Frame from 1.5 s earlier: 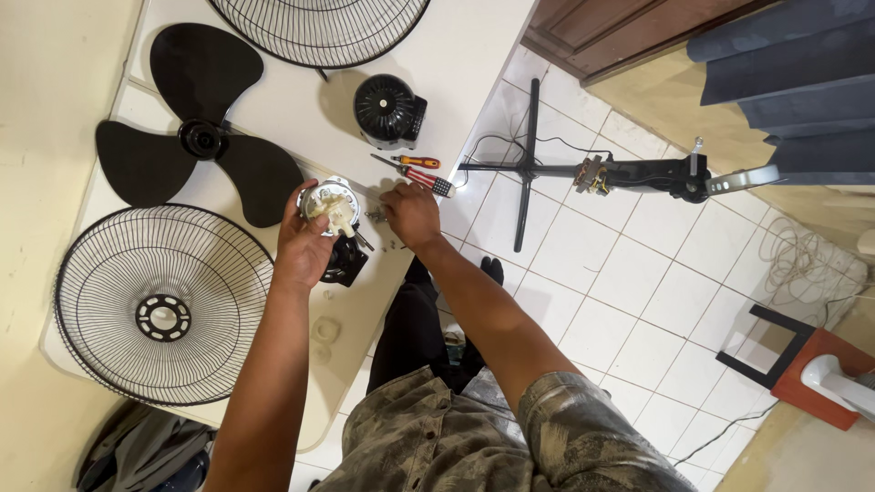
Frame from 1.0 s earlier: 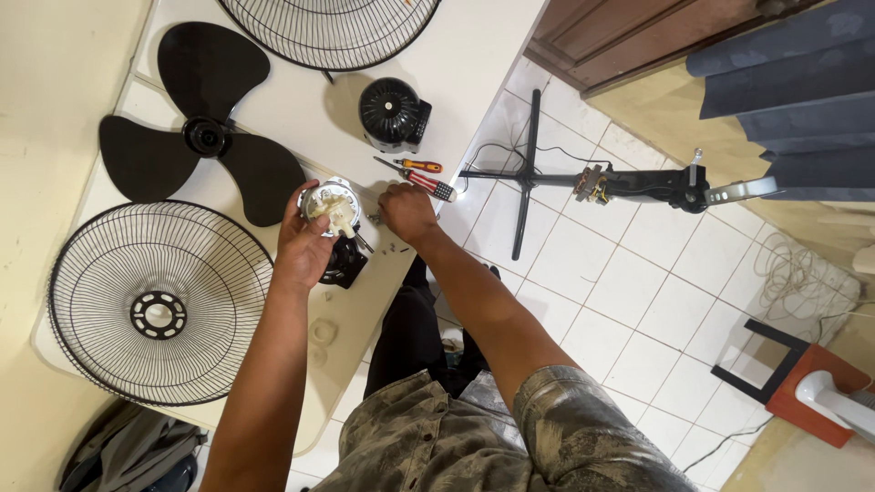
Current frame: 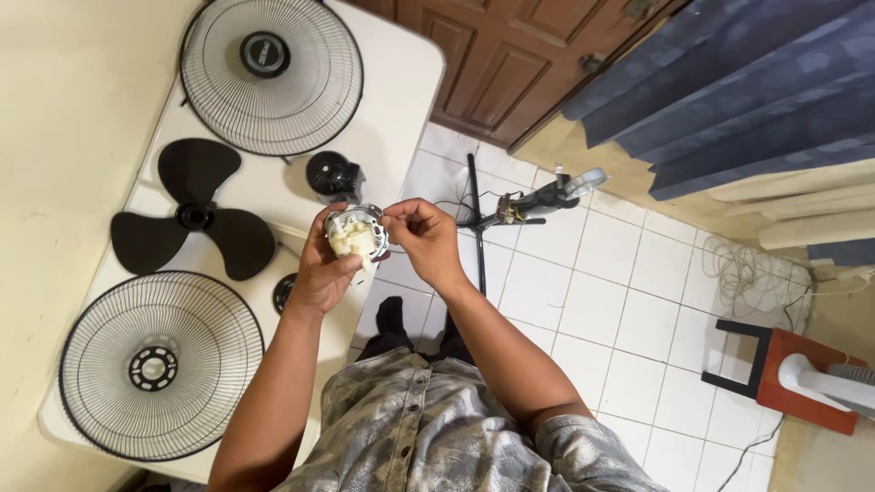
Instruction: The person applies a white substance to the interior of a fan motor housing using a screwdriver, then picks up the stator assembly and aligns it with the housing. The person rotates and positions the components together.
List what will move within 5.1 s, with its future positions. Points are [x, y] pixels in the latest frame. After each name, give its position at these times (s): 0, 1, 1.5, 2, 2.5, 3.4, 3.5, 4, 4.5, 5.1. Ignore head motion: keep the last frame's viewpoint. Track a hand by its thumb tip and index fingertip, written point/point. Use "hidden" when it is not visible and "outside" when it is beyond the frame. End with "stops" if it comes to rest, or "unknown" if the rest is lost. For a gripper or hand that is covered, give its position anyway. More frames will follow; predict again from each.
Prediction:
metal motor housing with white gearbox: [355, 235] [517, 254] [528, 251] [536, 258] [514, 248] [507, 236] [507, 236] [511, 245] [510, 247] [506, 249]
left hand: [356, 262]/[344, 208] [513, 283]/[504, 214] [541, 284]/[519, 212] [528, 287]/[518, 213] [508, 265]/[492, 214] [511, 257]/[487, 204] [511, 256]/[488, 199] [521, 269]/[504, 207] [525, 273]/[505, 211] [518, 275]/[498, 213]
right hand: [388, 221]/[386, 219] [552, 244]/[552, 238] [565, 245]/[563, 239] [579, 227]/[575, 210] [551, 234]/[544, 225] [537, 235]/[533, 224] [539, 240]/[535, 231] [550, 247]/[550, 235] [539, 251]/[538, 239] [521, 247]/[526, 228]

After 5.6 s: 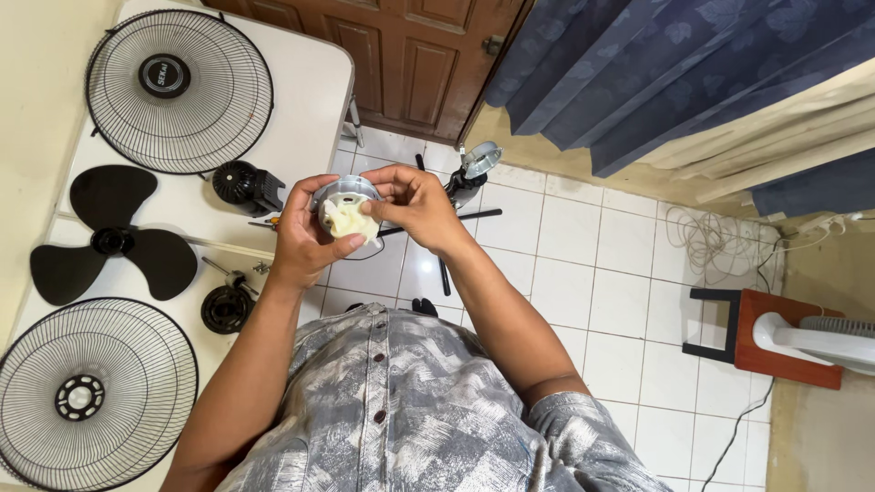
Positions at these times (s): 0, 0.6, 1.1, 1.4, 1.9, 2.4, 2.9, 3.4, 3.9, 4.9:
metal motor housing with white gearbox: [349, 210] [327, 226] [255, 240] [242, 243] [243, 241] [232, 244] [259, 231] [363, 220] [409, 214] [412, 214]
screwdriver with stars-and-stripes handle: [269, 227] [269, 227] [269, 227] [269, 227] [287, 217] [274, 222] [316, 215] [416, 234] [505, 241] [506, 249]
left hand: [360, 238]/[335, 182] [330, 246]/[318, 203] [253, 253]/[238, 224] [245, 258]/[229, 229] [241, 256]/[228, 230] [229, 261]/[216, 229] [255, 253]/[247, 211] [364, 237]/[354, 194] [419, 233]/[397, 180] [426, 237]/[402, 184]
right hand: [368, 207]/[362, 182] [344, 217]/[334, 196] [327, 209]/[321, 206] [316, 228]/[316, 221] [313, 242]/[311, 225] [305, 243]/[305, 228] [343, 230]/[341, 230] [399, 239]/[404, 245] [487, 247]/[495, 228] [477, 261]/[479, 236]

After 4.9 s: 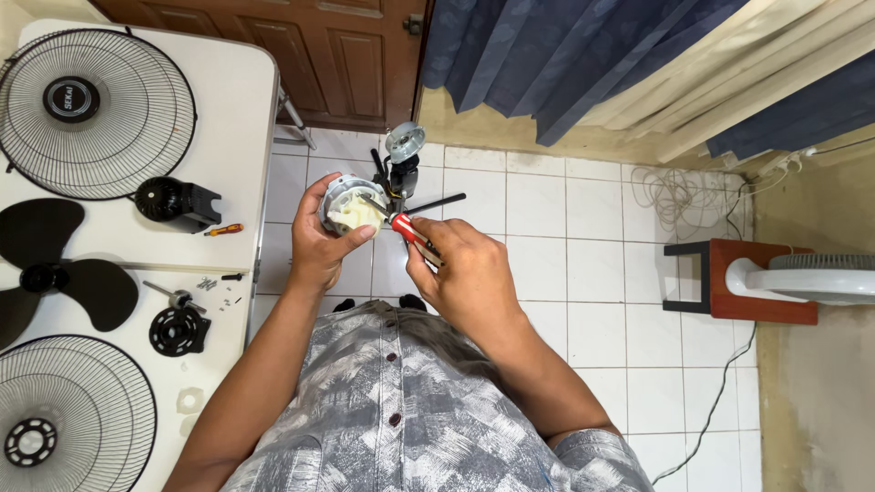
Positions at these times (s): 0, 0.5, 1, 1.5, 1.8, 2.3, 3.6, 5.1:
metal motor housing with white gearbox: [354, 206] [353, 210] [354, 212] [348, 211] [341, 210] [342, 210] [336, 206] [322, 202]
screwdriver with stars-and-stripes handle: [407, 228] [402, 230] [398, 229] [389, 219] [382, 223] [378, 226] [387, 223] [381, 216]
left hand: [371, 229]/[341, 177] [369, 234]/[342, 183] [373, 235]/[345, 186] [368, 233]/[338, 185] [357, 228]/[328, 182] [365, 233]/[329, 183] [360, 229]/[325, 179] [349, 222]/[308, 173]
right hand: [412, 245]/[411, 219] [409, 256]/[406, 225] [409, 262]/[400, 226] [389, 241]/[401, 219] [398, 256]/[410, 220] [375, 261]/[405, 211] [395, 255]/[424, 225] [384, 237]/[422, 221]

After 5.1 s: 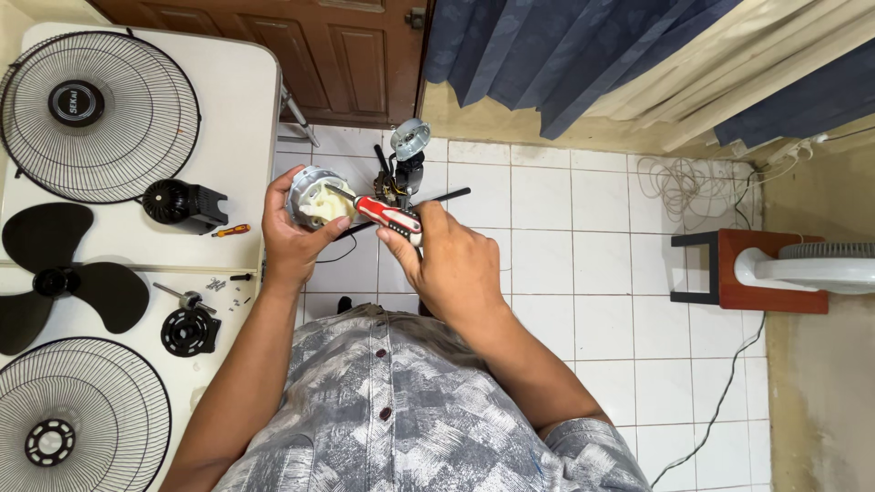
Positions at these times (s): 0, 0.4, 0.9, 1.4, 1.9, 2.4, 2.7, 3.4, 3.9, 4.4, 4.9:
metal motor housing with white gearbox: [320, 200] [319, 197] [315, 195] [320, 196] [328, 198] [326, 197] [327, 199] [328, 197] [334, 203] [336, 207] [338, 212]
screwdriver with stars-and-stripes handle: [377, 212] [373, 215] [359, 215] [353, 214] [360, 213] [363, 211] [368, 209] [368, 215] [369, 218] [374, 220] [386, 225]
left hand: [347, 219]/[305, 170] [343, 219]/[303, 169] [339, 217]/[303, 168] [339, 216]/[307, 171] [344, 217]/[317, 174] [346, 216]/[312, 173] [344, 218]/[314, 172] [347, 219]/[316, 171] [350, 223]/[323, 176] [354, 226]/[328, 181] [360, 231]/[334, 185]
right hand: [380, 234]/[419, 217] [379, 246]/[409, 216] [370, 249]/[390, 216] [358, 248]/[377, 215] [360, 242]/[382, 209] [370, 241]/[393, 201] [364, 242]/[403, 195] [365, 239]/[396, 215] [373, 249]/[391, 219] [372, 242]/[396, 220] [385, 246]/[411, 225]

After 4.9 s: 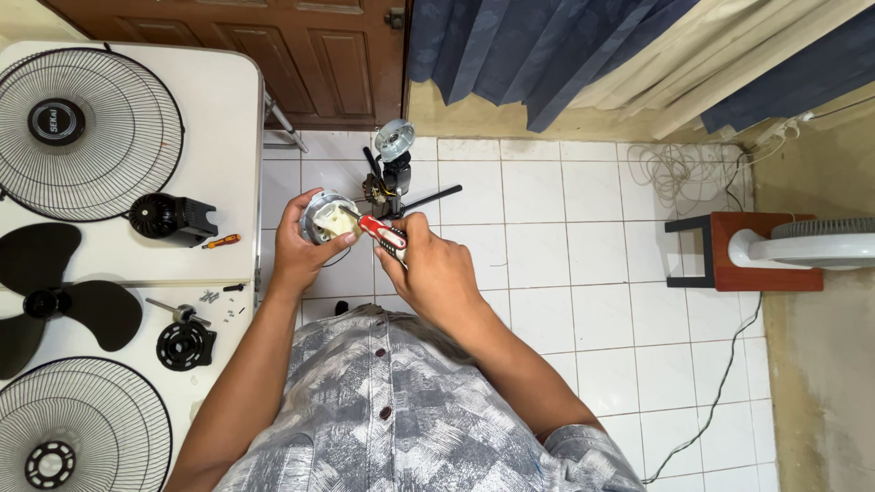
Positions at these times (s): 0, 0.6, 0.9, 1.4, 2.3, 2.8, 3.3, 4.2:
screwdriver with stars-and-stripes handle: [376, 228] [376, 228] [373, 232] [378, 231] [409, 221] [420, 223] [417, 226] [393, 241]
left hand: [353, 236]/[324, 192] [351, 238]/[321, 196] [348, 237]/[313, 192] [348, 233]/[306, 186] [333, 231]/[306, 180] [329, 232]/[324, 204] [319, 232]/[320, 205] [299, 215]/[311, 188]
right hand: [376, 250]/[401, 227] [374, 246]/[399, 226] [374, 258]/[396, 233] [378, 250]/[398, 228] [412, 234]/[420, 215] [419, 236]/[424, 219] [417, 240]/[427, 219] [394, 258]/[405, 234]

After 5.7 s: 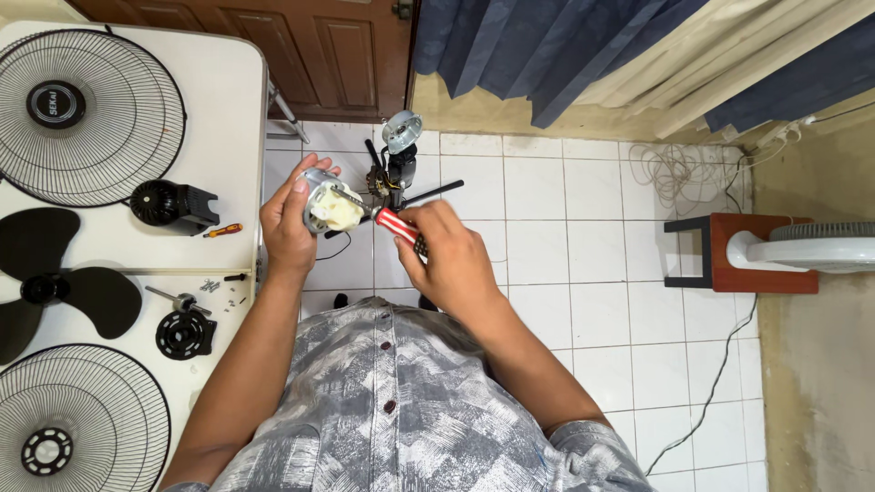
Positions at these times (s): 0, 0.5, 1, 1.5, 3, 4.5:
metal motor housing with white gearbox: [331, 202] [327, 202] [329, 205] [294, 198] [335, 193] [288, 229]
screwdriver with stars-and-stripes handle: [396, 225] [397, 221] [395, 218] [384, 216] [400, 205] [345, 207]
left hand: [301, 182]/[315, 156] [304, 186]/[316, 155] [309, 190]/[319, 162] [274, 197]/[278, 158] [292, 176]/[317, 159] [253, 213]/[274, 200]
right hand: [400, 242]/[405, 219] [412, 243]/[414, 211] [396, 247]/[413, 209] [396, 234]/[403, 202] [402, 222]/[416, 196] [353, 218]/[366, 203]

